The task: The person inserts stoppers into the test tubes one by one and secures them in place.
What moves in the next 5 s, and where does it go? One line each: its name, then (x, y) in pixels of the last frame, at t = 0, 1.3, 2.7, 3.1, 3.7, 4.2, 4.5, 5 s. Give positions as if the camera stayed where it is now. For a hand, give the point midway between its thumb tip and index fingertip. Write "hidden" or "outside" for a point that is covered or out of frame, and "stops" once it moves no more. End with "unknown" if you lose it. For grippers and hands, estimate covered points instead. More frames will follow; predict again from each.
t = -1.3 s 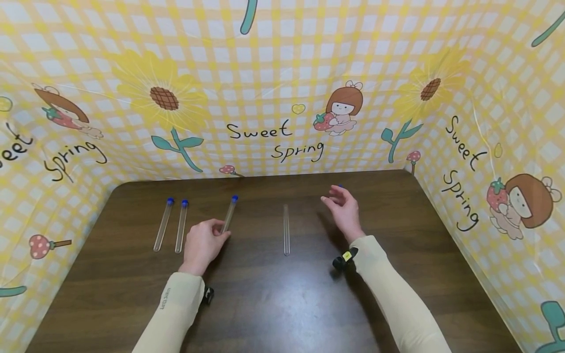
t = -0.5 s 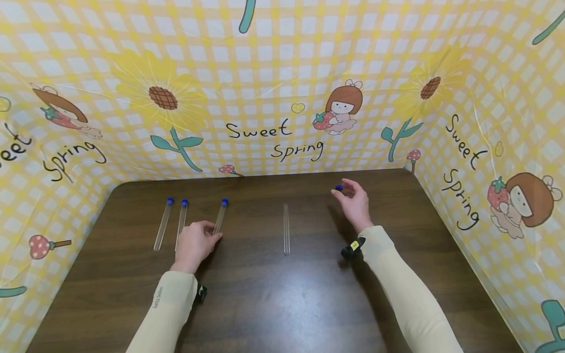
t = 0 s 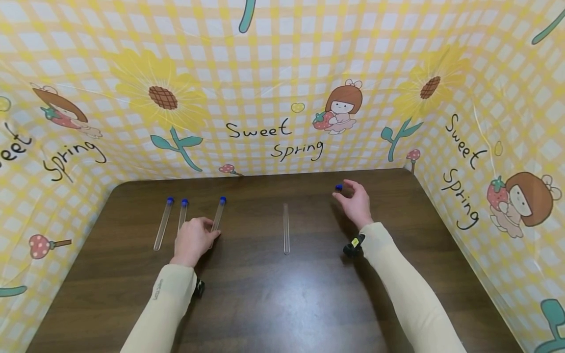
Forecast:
left hand: (208, 227) (209, 224) (218, 215) (230, 217) (260, 223) (278, 230) stops

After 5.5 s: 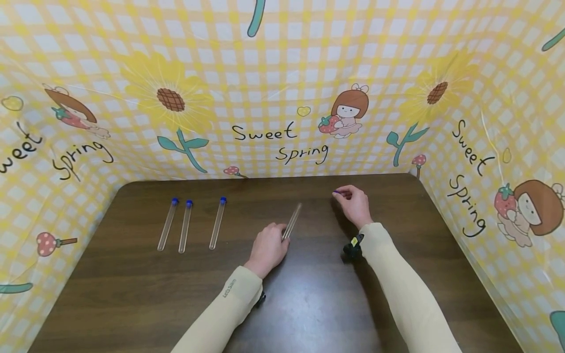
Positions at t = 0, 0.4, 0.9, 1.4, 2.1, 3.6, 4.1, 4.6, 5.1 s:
clear test tube: (290, 225) (292, 223) (294, 223) (295, 221) (295, 219) (294, 216) stops
blue stopper: (335, 194) (329, 192) (321, 193) (316, 196) (309, 197) (306, 192) stops
right hand: (324, 192) (318, 188) (310, 189) (304, 192) (299, 193) (289, 192) stops

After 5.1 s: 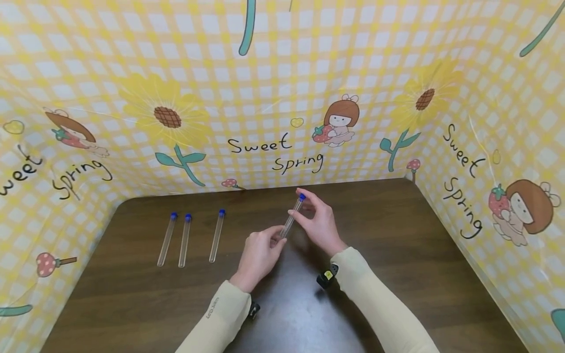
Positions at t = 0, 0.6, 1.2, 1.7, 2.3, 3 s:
clear test tube: (290, 222) (288, 223) (287, 223) (285, 221) (276, 215) (242, 220)
blue stopper: (302, 197) (299, 200) (299, 199) (296, 197) (284, 191) (246, 198)
left hand: (277, 231) (275, 234) (275, 234) (274, 233) (265, 228) (234, 231)

